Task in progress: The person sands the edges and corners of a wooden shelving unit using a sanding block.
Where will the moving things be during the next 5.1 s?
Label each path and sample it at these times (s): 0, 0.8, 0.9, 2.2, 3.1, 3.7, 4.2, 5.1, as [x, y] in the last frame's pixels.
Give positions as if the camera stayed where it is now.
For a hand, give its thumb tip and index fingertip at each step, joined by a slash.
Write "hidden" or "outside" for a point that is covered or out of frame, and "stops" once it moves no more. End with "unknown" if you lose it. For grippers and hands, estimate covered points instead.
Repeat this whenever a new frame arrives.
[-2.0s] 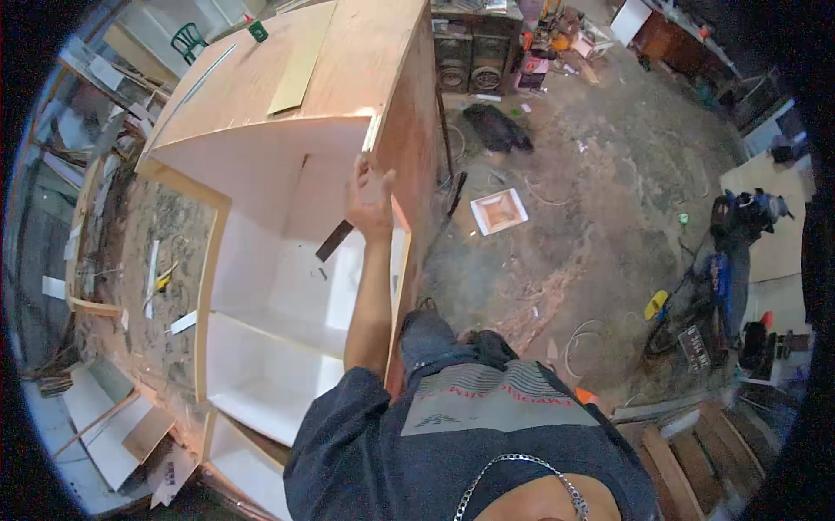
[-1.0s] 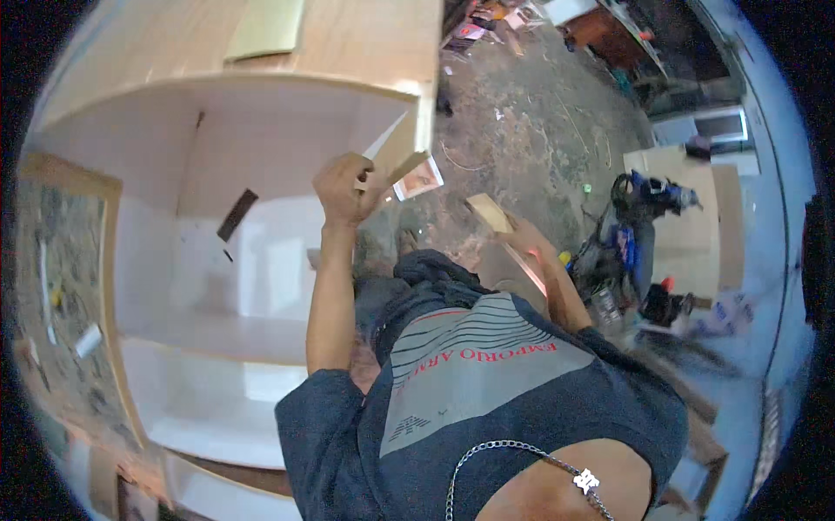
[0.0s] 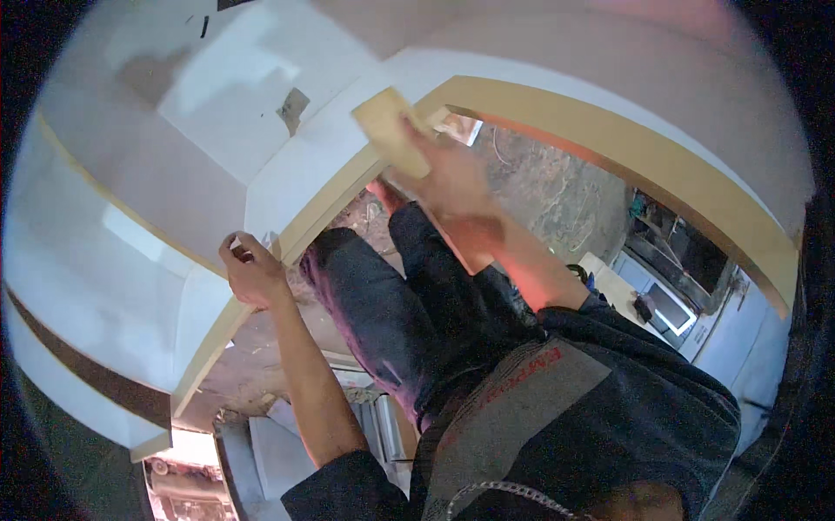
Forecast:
long wooden sanding block: [407, 150] [379, 167] [387, 161] [389, 163] [377, 206] [413, 120] [431, 189] [414, 134]
right hand: [391, 178]/[409, 117] [376, 181]/[392, 119] [378, 179]/[396, 119] [380, 186]/[401, 129] [370, 242]/[379, 177] [395, 144]/[427, 84] [419, 215]/[446, 153] [404, 169]/[425, 111]

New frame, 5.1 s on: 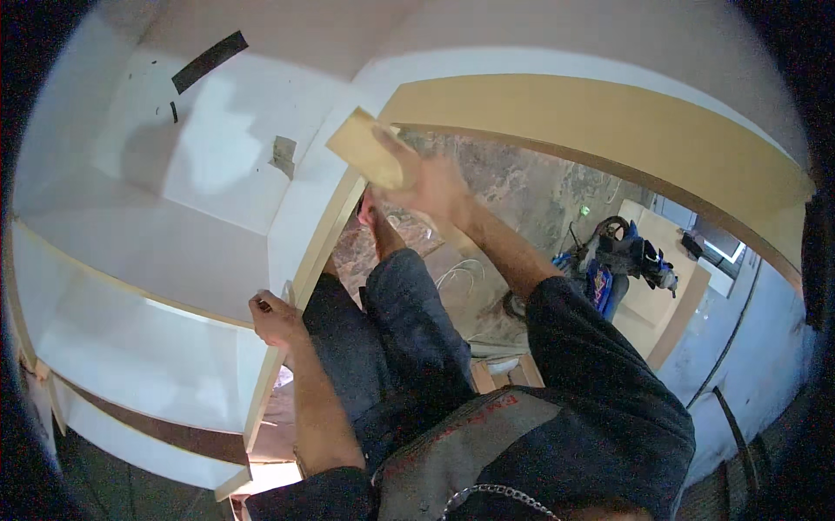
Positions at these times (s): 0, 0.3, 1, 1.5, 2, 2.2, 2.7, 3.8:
long wooden sanding block: [381, 159] [377, 166] [376, 177] [387, 225] [432, 307] [436, 327] [398, 251] [371, 170]
left hand: [262, 289]/[266, 296] [261, 290]/[267, 297] [261, 289]/[265, 296] [261, 290]/[262, 295] [260, 270]/[258, 273] [274, 263]/[264, 259] [342, 191]/[327, 169] [287, 217]/[282, 201]
right hand: [382, 195]/[385, 132] [375, 201]/[381, 140] [373, 210]/[376, 145] [388, 255]/[395, 194] [423, 303]/[446, 277] [433, 317]/[444, 300] [399, 282]/[417, 221] [368, 216]/[372, 154]

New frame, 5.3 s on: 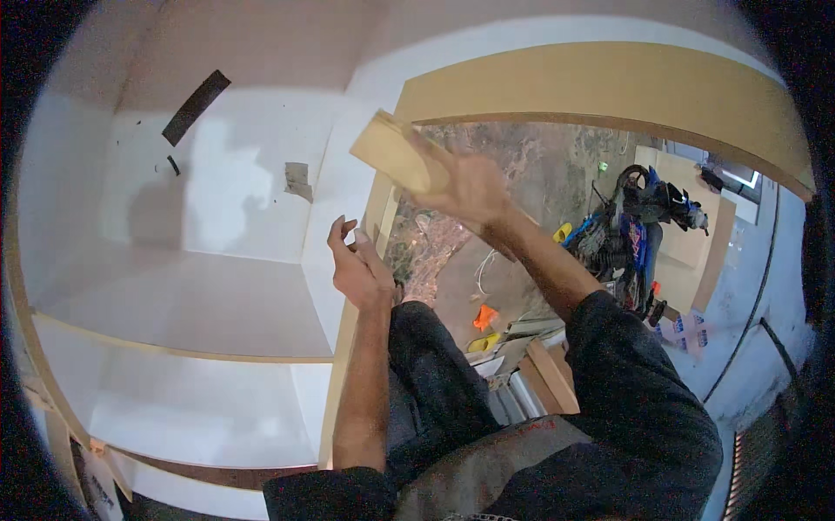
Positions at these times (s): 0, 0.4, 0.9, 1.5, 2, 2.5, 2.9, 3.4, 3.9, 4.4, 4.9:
long wooden sanding block: [410, 160] [452, 241] [392, 155] [396, 157] [409, 180] [495, 247] [519, 357] [525, 367] [531, 376] [440, 248] [389, 185]
left hand: [357, 232]/[336, 218] [354, 234]/[333, 221] [351, 233]/[334, 221] [355, 234]/[334, 223] [362, 234]/[338, 220] [359, 262]/[332, 235] unknown
right hand: [414, 204]/[415, 138] [456, 282]/[460, 218] [398, 202]/[396, 132] [397, 205]/[401, 136] [415, 224]/[418, 150] [491, 278]/[503, 227] [512, 360]/[526, 337] [465, 421]/[467, 412] [507, 378]/[522, 361] [449, 291]/[445, 219] [402, 226]/[394, 157]

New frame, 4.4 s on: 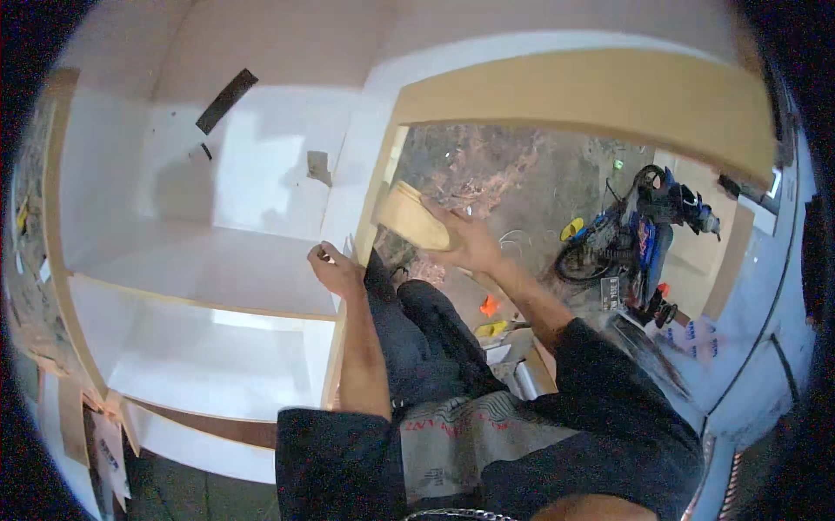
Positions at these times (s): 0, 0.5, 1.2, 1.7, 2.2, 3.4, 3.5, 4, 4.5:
long wooden sanding block: [421, 223] [381, 170] [392, 157] [395, 146] [399, 149] [373, 184] [370, 184] [381, 180] [410, 164]
left hand: [325, 242]/[323, 246] [327, 246]/[322, 250] [327, 246]/[324, 251] [326, 246]/[322, 251] [326, 246]/[324, 250] [364, 218]/[341, 203] [369, 208]/[344, 191] [378, 182]/[367, 163] [404, 135]/[379, 122]
right hand: [428, 259]/[427, 199] [391, 203]/[386, 147] [402, 194]/[402, 139] [399, 187]/[407, 133] [407, 188]/[407, 133] [383, 219]/[404, 166] [385, 217]/[399, 170] [400, 207]/[397, 167] [493, 182]/[499, 150]

